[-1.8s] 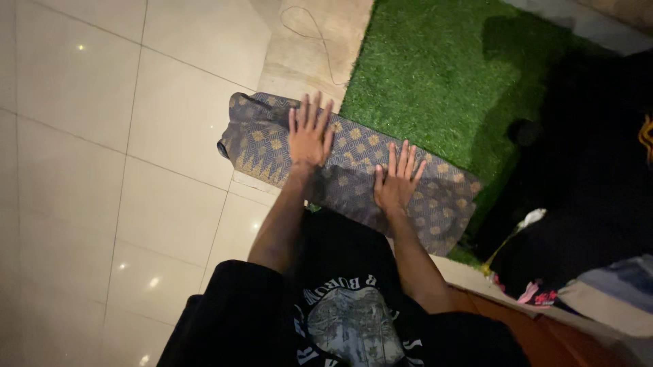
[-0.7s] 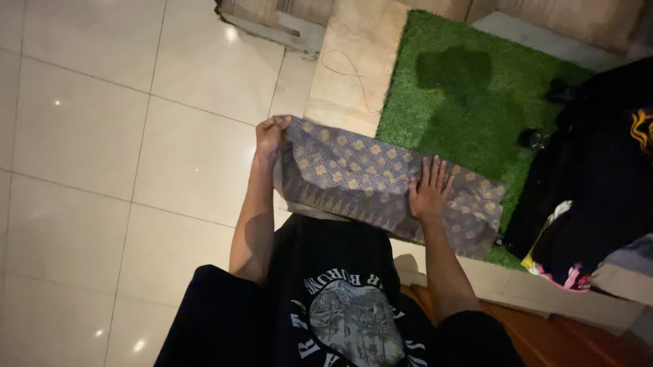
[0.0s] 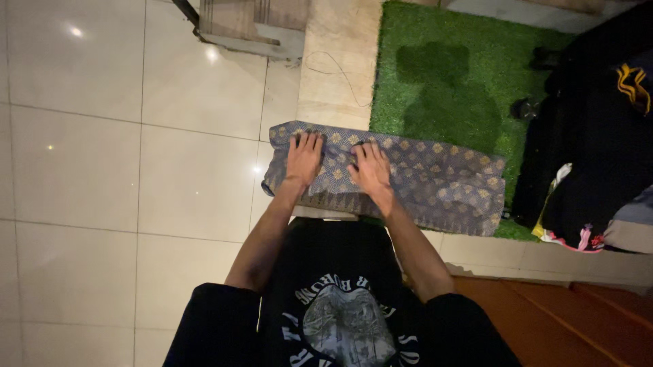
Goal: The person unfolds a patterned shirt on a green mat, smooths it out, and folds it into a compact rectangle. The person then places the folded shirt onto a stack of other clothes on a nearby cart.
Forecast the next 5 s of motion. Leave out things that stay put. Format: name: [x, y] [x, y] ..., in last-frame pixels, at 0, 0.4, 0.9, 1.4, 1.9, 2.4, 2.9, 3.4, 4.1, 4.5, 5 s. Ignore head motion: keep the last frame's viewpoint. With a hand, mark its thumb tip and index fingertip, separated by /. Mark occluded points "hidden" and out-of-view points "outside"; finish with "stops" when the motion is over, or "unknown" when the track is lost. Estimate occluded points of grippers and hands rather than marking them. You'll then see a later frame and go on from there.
grey and gold patterned shirt: [386, 179] [393, 182] [395, 171] [374, 158] [372, 148] [366, 146] [365, 146] [387, 146] [384, 148] [385, 150] [373, 147]
left hand: [316, 160]/[320, 141] [331, 166]/[325, 139] [369, 170]/[372, 145] [345, 156]/[345, 131] [423, 157]/[429, 131] [424, 156]/[432, 128] [427, 153]/[433, 127] [448, 162]/[452, 136] [435, 160]/[440, 135] stops
right hand: [351, 167]/[355, 153] [353, 173]/[361, 158] [414, 180]/[425, 159] [451, 165]/[482, 145] [471, 166]/[488, 160] [479, 150]/[482, 158] [475, 150]/[486, 146] [530, 148]/[533, 150] [518, 158]/[525, 157] [524, 159]/[533, 150] [498, 153]/[505, 139]

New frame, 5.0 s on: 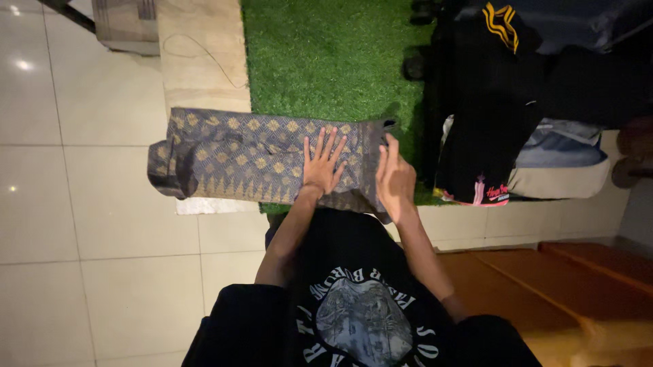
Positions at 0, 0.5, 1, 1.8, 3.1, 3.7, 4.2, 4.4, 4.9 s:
grey and gold patterned shirt: [273, 159] [273, 164] [290, 171] [297, 170] [286, 160] [267, 157] [271, 164] [276, 164] [282, 157]
left hand: [345, 163]/[344, 136] [333, 137]/[354, 145] [336, 156]/[324, 151] [327, 162]/[321, 152] [349, 206]/[345, 172] [332, 197]/[319, 169] [279, 208]/[260, 190] [253, 218]/[229, 204] [213, 175]/[182, 178]
right hand: [383, 149]/[388, 134] [348, 160]/[361, 141] [341, 208]/[363, 180] [360, 209]/[366, 192] [347, 168]/[348, 143] [316, 155]/[309, 124] [315, 157]/[307, 129] [317, 157]/[310, 129] [328, 146]/[326, 120]

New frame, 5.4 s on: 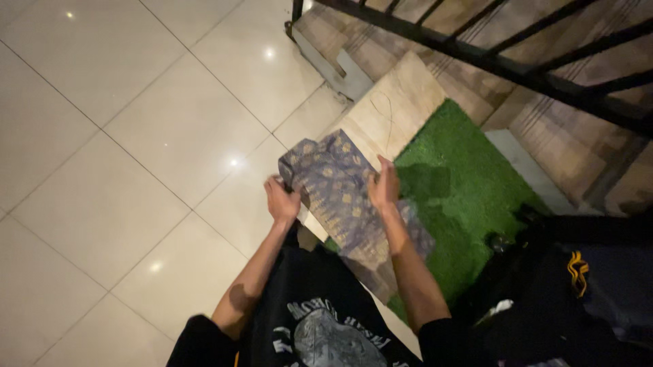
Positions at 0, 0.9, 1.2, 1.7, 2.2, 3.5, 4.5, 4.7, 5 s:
grey and gold patterned shirt: [352, 209] [351, 213] [356, 225] [354, 247] [351, 246] [360, 251] [366, 249] [377, 238] [383, 232]
left hand: [299, 185]/[280, 179] [309, 190]/[304, 181] [313, 209]/[309, 189] [340, 266]/[342, 240] [352, 290]/[374, 275] [363, 227]/[379, 202] [354, 221]/[358, 211] [350, 218]/[357, 202] [347, 236]/[347, 224]
right hand: [371, 174]/[380, 157] [346, 152]/[343, 148] [355, 155]/[354, 149] [389, 203]/[389, 194] [404, 238]/[401, 229] [385, 277]/[382, 280] [376, 268]/[399, 279] [398, 251]/[417, 253] [415, 234]/[427, 234]

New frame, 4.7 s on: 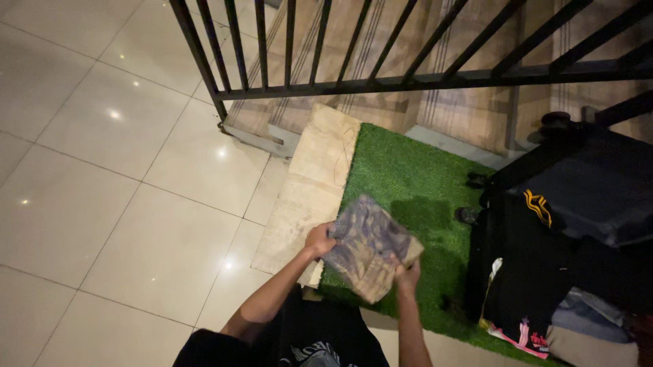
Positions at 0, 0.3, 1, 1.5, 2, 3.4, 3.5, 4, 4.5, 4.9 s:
grey and gold patterned shirt: [369, 249] [372, 241] [369, 247] [370, 235] [366, 235] [368, 237] [368, 237] [366, 230] stops
left hand: [340, 243]/[339, 229] [345, 260]/[341, 252] [344, 256]/[337, 236] [360, 251]/[359, 221] [364, 248]/[371, 220] [338, 234]/[347, 222] [341, 231]/[355, 214] [361, 226]/[360, 200] [356, 241]/[358, 215] [359, 238]/[359, 212]
right hand: [390, 250]/[407, 245] [396, 229]/[406, 226] [385, 268]/[389, 274] [373, 260]/[401, 238] [366, 250]/[390, 229] [376, 239]/[387, 215] [382, 237]/[388, 218] [379, 229]/[404, 213] [366, 241]/[387, 219] [366, 239]/[388, 218]

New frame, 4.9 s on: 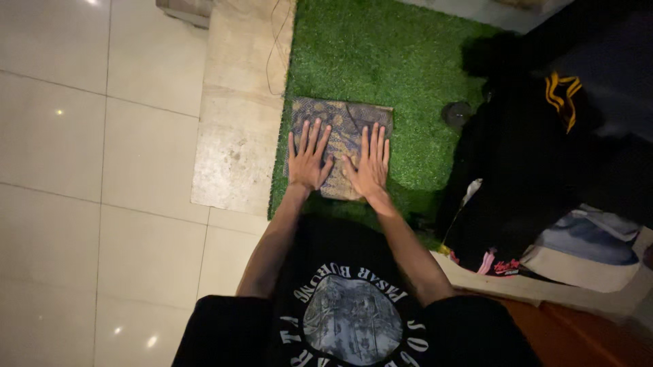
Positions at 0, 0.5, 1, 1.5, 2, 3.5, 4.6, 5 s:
grey and gold patterned shirt: [340, 149] [338, 148] [340, 145] [337, 143] [347, 145] [355, 155] [366, 150] [351, 152]
left hand: [332, 158]/[328, 126] [299, 178]/[290, 153] [313, 161]/[282, 146] [313, 138]/[302, 123] [319, 143]/[319, 129] [325, 151]/[308, 144] [353, 152]/[352, 125] [328, 167]/[296, 139]
right hand: [343, 156]/[368, 126] [372, 187]/[391, 164] [367, 166]/[392, 154] [363, 146]/[376, 127] [370, 135]/[376, 128] [380, 155]/[400, 150] [365, 157]/[390, 130] [365, 170]/[393, 158]

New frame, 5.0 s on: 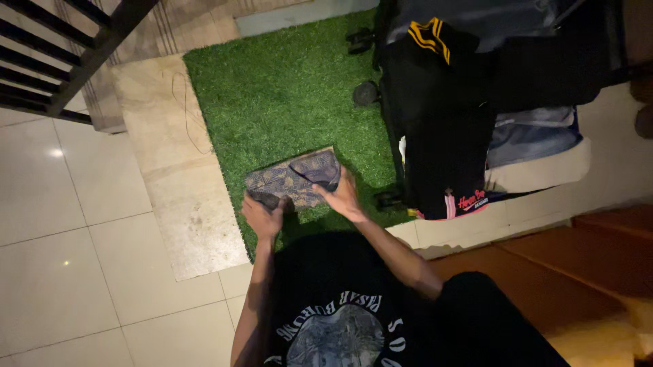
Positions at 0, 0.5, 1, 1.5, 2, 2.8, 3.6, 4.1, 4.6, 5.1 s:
grey and gold patterned shirt: [294, 179] [298, 195] [311, 185] [341, 199] [464, 142] [440, 165] [455, 145] [416, 71] [421, 76] [421, 74]
left hand: [284, 201]/[245, 192] [273, 204]/[264, 195] [273, 199]/[265, 193] [298, 189]/[289, 173] [420, 170]/[403, 129] [407, 166]/[394, 146] [426, 150]/[408, 127] [385, 68]/[367, 54] [388, 80]/[353, 69] [416, 82]/[402, 49]
right hand: [314, 188]/[336, 165] [321, 204]/[336, 175] [342, 191]/[350, 175] [390, 194]/[397, 173] [534, 142]/[545, 119] [489, 139]/[490, 126] [515, 113]/[515, 98] [449, 53]/[478, 25] [458, 63]/[480, 35] [425, 78]/[435, 44]

